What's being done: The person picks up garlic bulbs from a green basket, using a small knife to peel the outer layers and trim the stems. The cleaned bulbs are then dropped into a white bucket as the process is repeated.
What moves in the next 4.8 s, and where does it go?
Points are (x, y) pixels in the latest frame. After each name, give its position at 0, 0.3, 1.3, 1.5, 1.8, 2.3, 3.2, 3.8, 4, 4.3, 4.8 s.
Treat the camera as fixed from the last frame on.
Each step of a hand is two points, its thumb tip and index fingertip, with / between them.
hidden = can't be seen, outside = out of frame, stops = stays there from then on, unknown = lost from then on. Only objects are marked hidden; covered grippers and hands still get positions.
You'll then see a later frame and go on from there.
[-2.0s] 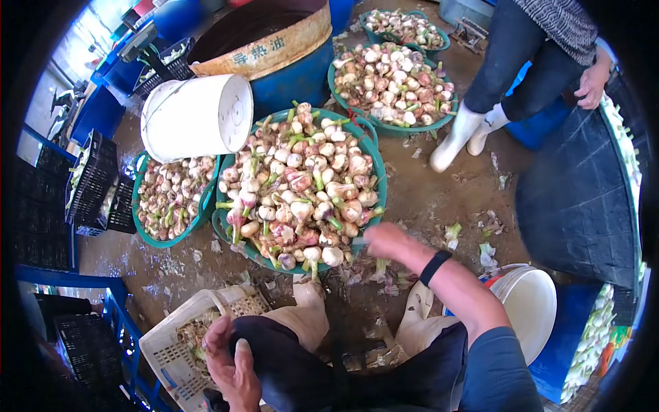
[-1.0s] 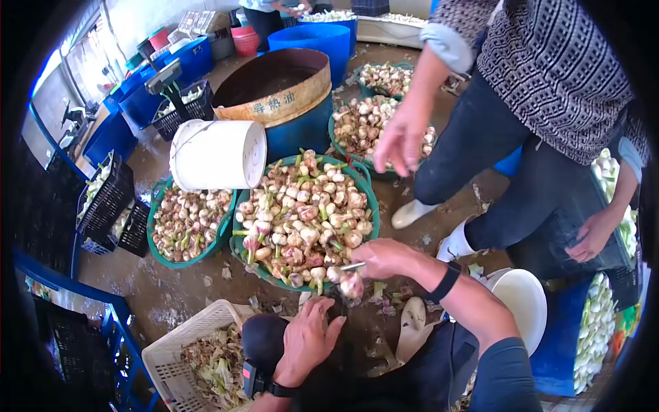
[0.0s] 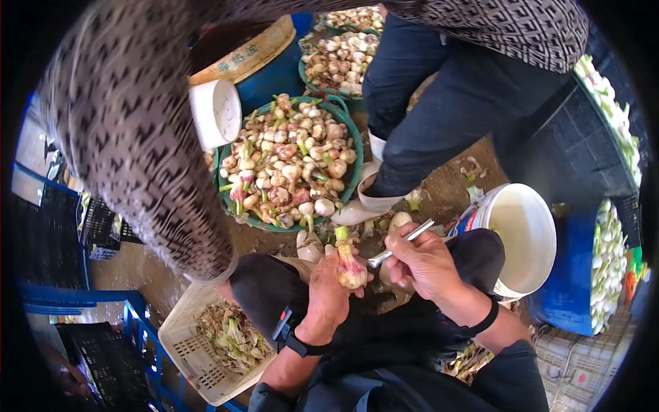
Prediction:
small metal knife: (402, 242) (415, 246) hidden hidden hidden hidden hidden (415, 206) (390, 238) (366, 266) (368, 237)
garlic bulb with green stem: (350, 269) (380, 269) (421, 257) (413, 266) (404, 254) (414, 261) (389, 259) (363, 245) (357, 247) (352, 237) (350, 234)
left hand: (328, 249)/(355, 252) (361, 245)/(383, 254) (405, 252)/(403, 246) (389, 246)/(405, 254) (399, 254)/(388, 240) (406, 258)/(425, 253) (377, 250)/(392, 240) (344, 230)/(364, 232) (331, 228)/(359, 229) (325, 223)/(351, 219) (346, 228)/(347, 219)
right hand: (394, 234)/(393, 245) (403, 243)/(406, 247) (424, 259)/(416, 253) (418, 256)/(413, 258) (416, 243)/(410, 247) (424, 239)/(418, 241) (403, 227)/(406, 229) (403, 207)/(409, 203) (382, 235)/(391, 235) (378, 267)/(379, 264) (356, 252)/(360, 220)

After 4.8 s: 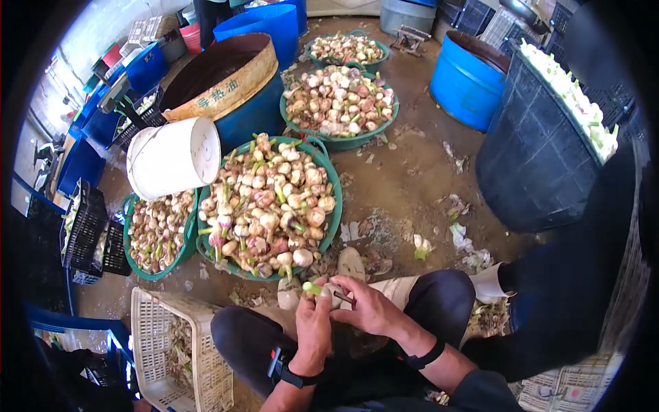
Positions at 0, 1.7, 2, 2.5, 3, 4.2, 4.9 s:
small metal knife: (345, 299) (497, 280) (488, 279) hidden hidden hidden hidden
garlic bulb with green stem: (326, 296) (502, 263) (489, 262) (459, 273) (467, 260) (470, 245) (480, 289)
left hand: (322, 291)/(324, 280) (286, 309)/(276, 298) (282, 311)/(272, 302) (266, 314)/(260, 307) (264, 311)/(257, 307) (284, 307)/(278, 304) (236, 363)/(239, 366)
right hand: (333, 314)/(337, 281) (510, 262)/(496, 260) (504, 255)/(487, 257) (470, 265)/(455, 271) (480, 249)/(465, 251) (474, 242)/(463, 237) (480, 290)/(480, 279)

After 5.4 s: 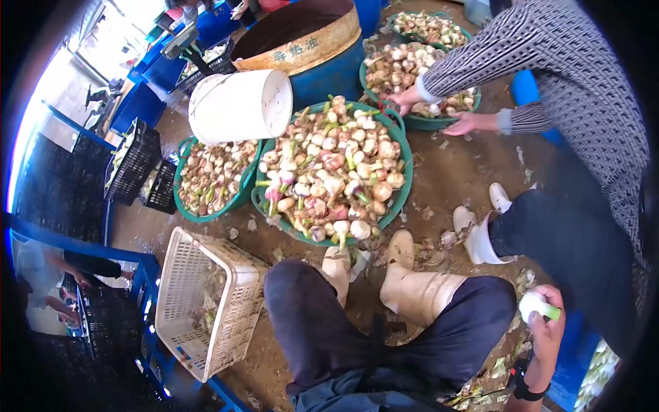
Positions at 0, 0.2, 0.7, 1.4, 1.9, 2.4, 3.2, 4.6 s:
garlic bulb with green stem: (535, 307) (529, 303) (504, 300) (475, 305) (425, 313) (367, 327) (381, 333) hidden
white bucket with blue and red label: hidden hidden hidden (272, 410) (262, 374) (251, 375) (260, 368) (249, 366)
left hand: (301, 377)/(304, 380) (300, 367)/(303, 370) (300, 360)/(304, 363) (273, 394)/(273, 393) (236, 339)/(237, 337) (216, 367)/(200, 361) (250, 406)/(250, 407) (219, 390)/(219, 393)
right hand: (533, 316)/(538, 291) (526, 314)/(533, 289) (498, 314)/(504, 283) (473, 317)/(476, 287) (422, 324)/(426, 293) (364, 336)/(369, 303) (381, 334)/(375, 311) (341, 177)/(351, 172)

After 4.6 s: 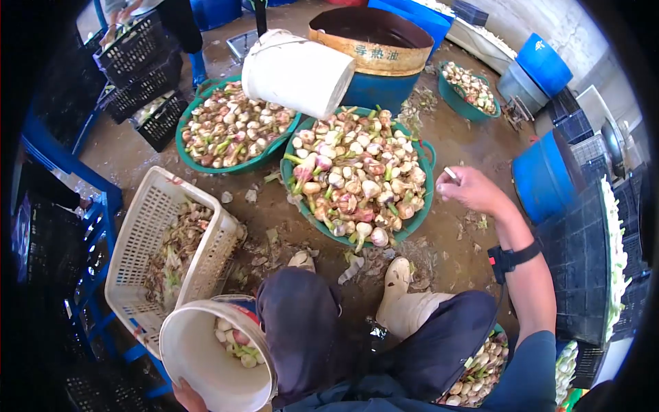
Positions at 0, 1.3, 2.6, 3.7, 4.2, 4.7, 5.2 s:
small metal knife: (451, 175) (454, 251) (431, 279) hidden hidden hidden hidden
garlic bulb with green stem: hidden (413, 288) (394, 293) (408, 287) stops
left hand: (182, 377)/(177, 380) (299, 325)/(289, 303) (381, 273)/(394, 282) (393, 273)/(391, 288) (400, 281)/(402, 293) stops
right hand: (441, 191)/(444, 190) (447, 260)/(449, 253) (418, 281)/(418, 281) (436, 280)/(429, 281) (410, 291)/(410, 285) (408, 292)/(414, 298) (407, 292)/(413, 294)

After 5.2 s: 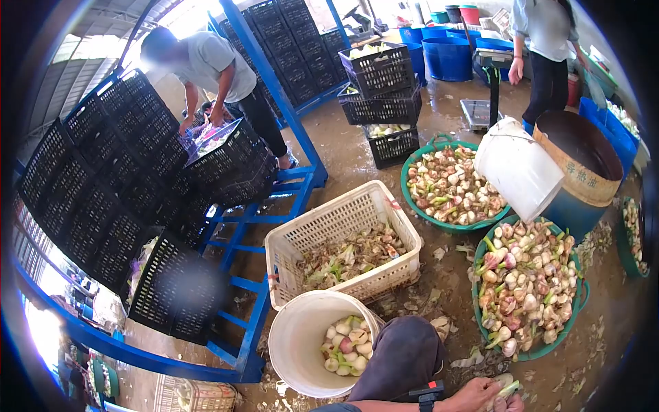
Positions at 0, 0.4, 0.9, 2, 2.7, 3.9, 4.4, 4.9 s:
garlic bulb with green stem: (501, 397) (499, 402) (501, 405) (501, 389) (501, 398) hidden (519, 393) (510, 395)
left hand: (501, 384)/(495, 395) (509, 382)/(511, 396) (509, 377)/(507, 399) (504, 396)/(507, 378) (495, 378)/(488, 377) (493, 391)/(493, 384) (499, 376)/(508, 370) (498, 402)/(505, 393)
right hand: (499, 397)/(500, 402) (512, 396)/(511, 393) (506, 404)/(505, 397) (518, 396)/(524, 390) (511, 401)/(515, 401) (536, 398)/(538, 398) (536, 394)/(540, 394) (524, 393)/(526, 395)

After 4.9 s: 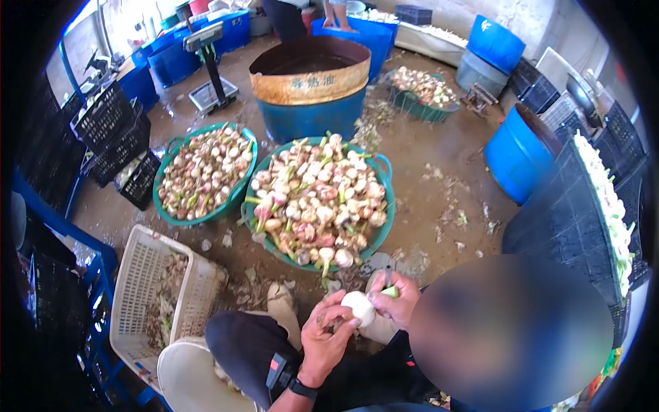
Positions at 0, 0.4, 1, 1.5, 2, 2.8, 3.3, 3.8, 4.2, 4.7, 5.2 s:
small metal knife: (388, 280) (386, 281) (357, 253) (327, 225) (385, 181) (376, 181) (370, 268) (382, 302) (366, 305) (385, 295) hidden
garlic bulb with green stem: (358, 308) (364, 312) (328, 289) hidden hidden hidden hidden hidden hidden hidden hidden
pinkish garlic bulb with green stem: hidden hidden hidden hidden hidden hidden (354, 285) (334, 324) (339, 325) (322, 317) (342, 320)
left hand: (356, 322)/(351, 311) (354, 323)/(351, 320) (358, 347)/(359, 342) (358, 345)/(356, 341) (355, 325)/(357, 315) (356, 326)/(356, 323) (338, 311)/(341, 291) (312, 310)/(335, 309) (321, 309)/(344, 311) (293, 305)/(319, 304) (320, 308)/(335, 301)
right hand: (371, 297)/(377, 295) (372, 295)/(377, 294) (342, 264)/(346, 264) (331, 222)/(346, 239) (380, 193)/(382, 184) (383, 192)/(384, 178) (351, 285)/(360, 270) (393, 279)/(370, 298) (354, 303)/(355, 307) (375, 286)/(373, 291) (354, 305)/(356, 308)

